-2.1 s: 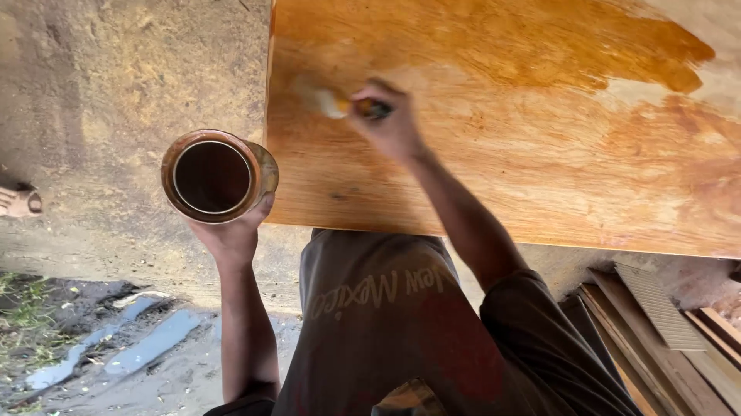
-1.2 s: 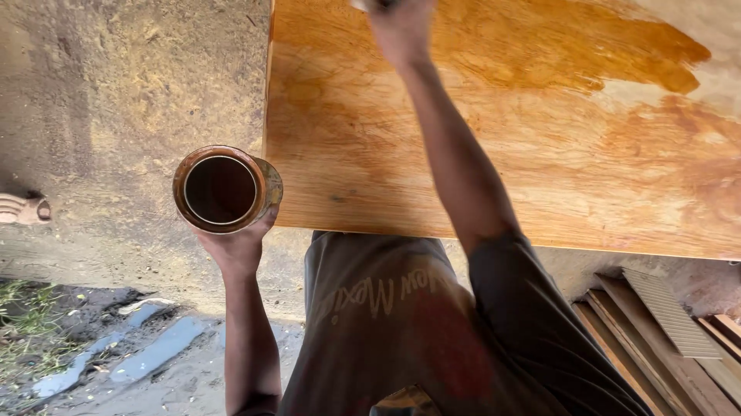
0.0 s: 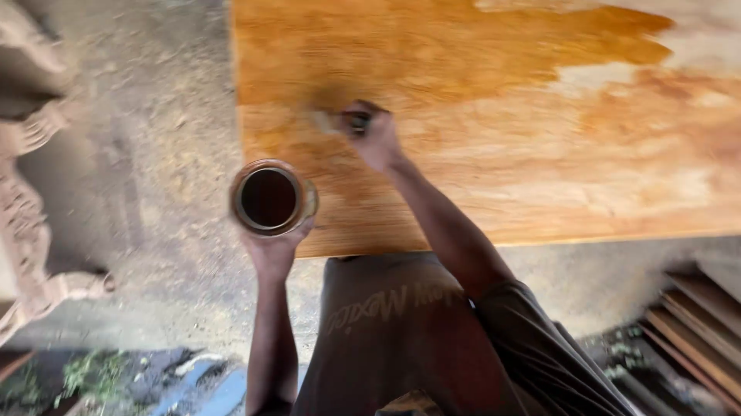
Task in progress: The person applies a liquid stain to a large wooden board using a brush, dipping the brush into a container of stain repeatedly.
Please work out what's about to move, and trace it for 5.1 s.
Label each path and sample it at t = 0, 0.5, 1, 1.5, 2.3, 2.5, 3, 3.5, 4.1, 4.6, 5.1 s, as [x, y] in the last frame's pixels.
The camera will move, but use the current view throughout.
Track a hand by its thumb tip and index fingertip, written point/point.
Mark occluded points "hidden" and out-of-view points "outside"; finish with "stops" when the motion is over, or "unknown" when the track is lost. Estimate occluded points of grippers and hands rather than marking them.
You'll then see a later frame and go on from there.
open metal stain can: [271, 199] [342, 209] [436, 226] [507, 245] [639, 265] [672, 258] [699, 232] [662, 157] [631, 177] [623, 171] [592, 176]
yellow-handled paintbrush: [339, 120] [498, 74] [696, 87] [653, 237] [732, 293] outside outside outside outside outside [685, 44]
left hand: [313, 217]/[244, 186] [381, 224]/[318, 193] [467, 241]/[414, 214] [526, 269]/[481, 230] [646, 281]/[624, 248] [674, 274]/[663, 245] [691, 251]/[699, 215] [674, 179]/[647, 133] [644, 192]/[624, 165] [637, 189]/[618, 160] [616, 194]/[578, 166]
right hand: [349, 124]/[350, 122] [501, 79]/[503, 67] [705, 78]/[703, 91] [671, 235]/[676, 226] [727, 299]/[732, 282] outside outside outside outside outside [701, 44]/[694, 54]

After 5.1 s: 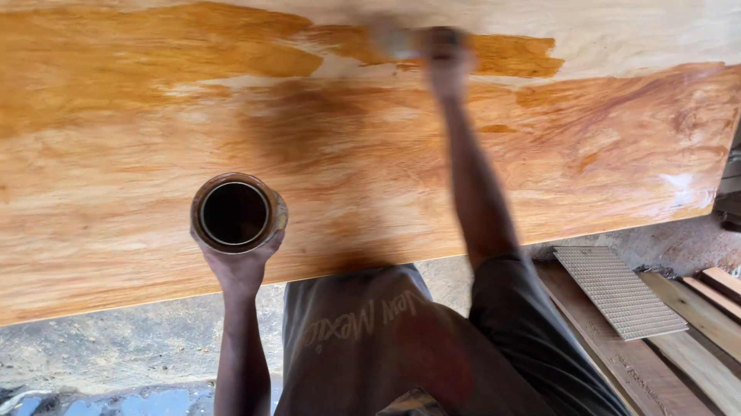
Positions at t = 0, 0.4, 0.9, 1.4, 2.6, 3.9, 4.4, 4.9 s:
open metal stain can: [236, 213] [200, 227] [179, 233] [214, 240] [80, 235] [5, 303] [34, 327] [48, 307]
yellow-handled paintbrush: [415, 42] [321, 35] [460, 45] [539, 69] [464, 53] [406, 94] [16, 166] [398, 124]
left hand: [283, 229]/[207, 204] [246, 243]/[167, 221] [232, 245]/[148, 224] [263, 254]/[184, 231] [137, 254]/[43, 230] [74, 297]/outside [94, 322]/outside [116, 305]/[13, 297]
right hand: [428, 41]/[427, 53] [313, 44]/[314, 33] [439, 49]/[451, 38] [520, 63]/[530, 68] [437, 50]/[436, 56] [406, 82]/[405, 91] [19, 158]/[44, 166] [391, 130]/[391, 126]

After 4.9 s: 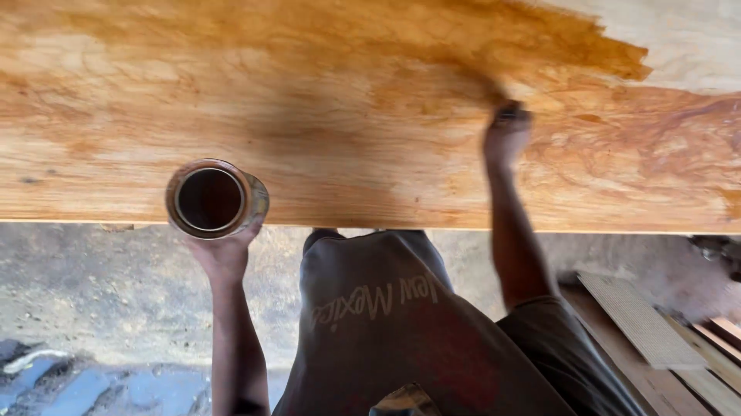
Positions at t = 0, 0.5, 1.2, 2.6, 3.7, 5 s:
open metal stain can: [214, 199] [365, 227] [579, 208] [652, 148] [556, 202] [542, 184]
yellow-handled paintbrush: [500, 104] [504, 156] [693, 245] [706, 105] [670, 63] [634, 77]
left hand: [265, 212]/[190, 183] [393, 248]/[345, 213] [569, 227]/[586, 184] [652, 170]/[654, 128] [576, 213]/[548, 193] [566, 198]/[524, 169]
right hand: [493, 109]/[492, 107] [510, 155]/[507, 151] [703, 244]/[708, 238] [735, 103]/[722, 101] [674, 60]/[671, 67] [627, 82]/[635, 72]

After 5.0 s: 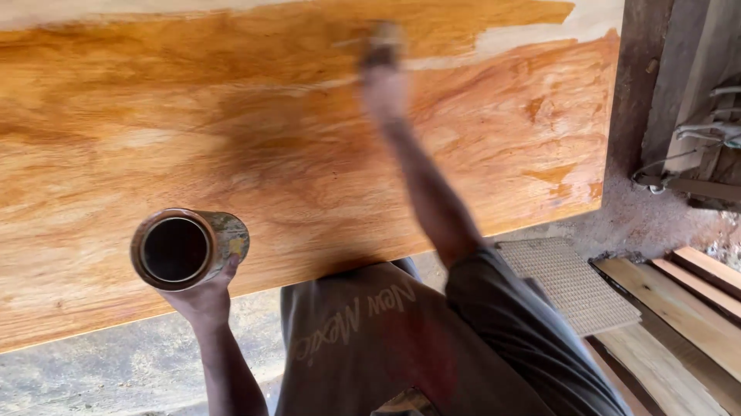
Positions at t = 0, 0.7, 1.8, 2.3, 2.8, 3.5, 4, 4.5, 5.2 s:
open metal stain can: [185, 247] [183, 247] [216, 267] [318, 249] [340, 244] [332, 271] [329, 259] [347, 248] [322, 283]
yellow-handled paintbrush: [381, 46] [313, 80] [544, 41] [538, 21] [582, 13] outside [619, 5] [595, 32] [492, 29]
left hand: [237, 253]/[154, 235] [238, 255]/[155, 240] [271, 271]/[190, 263] [362, 253]/[301, 238] [382, 246]/[321, 230] [372, 271]/[311, 268] [375, 261]/[303, 254] [388, 253]/[326, 239] [366, 282]/[294, 283]
right hand: [375, 54]/[380, 40] [306, 97]/[307, 85] [554, 29]/[555, 39] [546, 15]/[548, 18] [567, 15]/[567, 22] outside [622, 5]/[621, 18] [598, 26]/[596, 33] [500, 25]/[506, 39]

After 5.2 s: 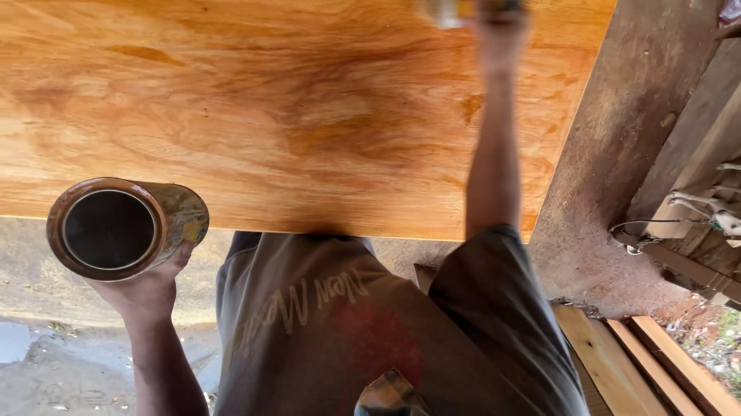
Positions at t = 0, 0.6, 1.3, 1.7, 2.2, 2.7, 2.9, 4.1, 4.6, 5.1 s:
open metal stain can: [123, 228] [84, 239] [51, 297] outside outside outside outside hidden hidden hidden
yellow-handled paintbrush: [465, 9] [549, 0] [403, 55] [134, 130] outside outside outside outside hidden hidden
left hand: [190, 242]/[82, 217] [157, 248]/[48, 228] [101, 294]/[20, 294] [1, 376]/outside outside outside outside unknown
right hand: [475, 6]/[479, 27] outside/[558, 6] [391, 39]/[392, 38] [112, 112]/[143, 115] outside outside outside outside unknown

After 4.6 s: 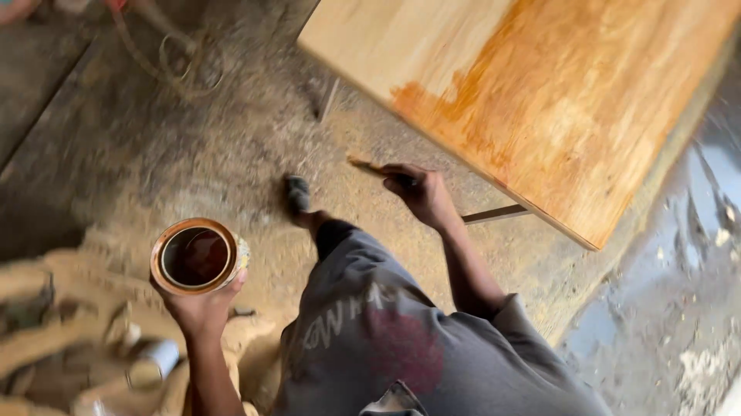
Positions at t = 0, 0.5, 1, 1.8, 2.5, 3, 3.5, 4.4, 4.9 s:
open metal stain can: [198, 257] [178, 16] outside outside outside outside outside outside outside
yellow-handled paintbrush: [380, 171] outside outside outside outside outside outside [372, 96] [394, 111]
left hand: [243, 271]/[175, 245] [212, 60]/outside outside outside outside outside outside outside outside
right hand: [383, 184]/[384, 171] [339, 13]/outside outside outside outside outside outside [366, 92]/[370, 95] [405, 115]/[400, 115]

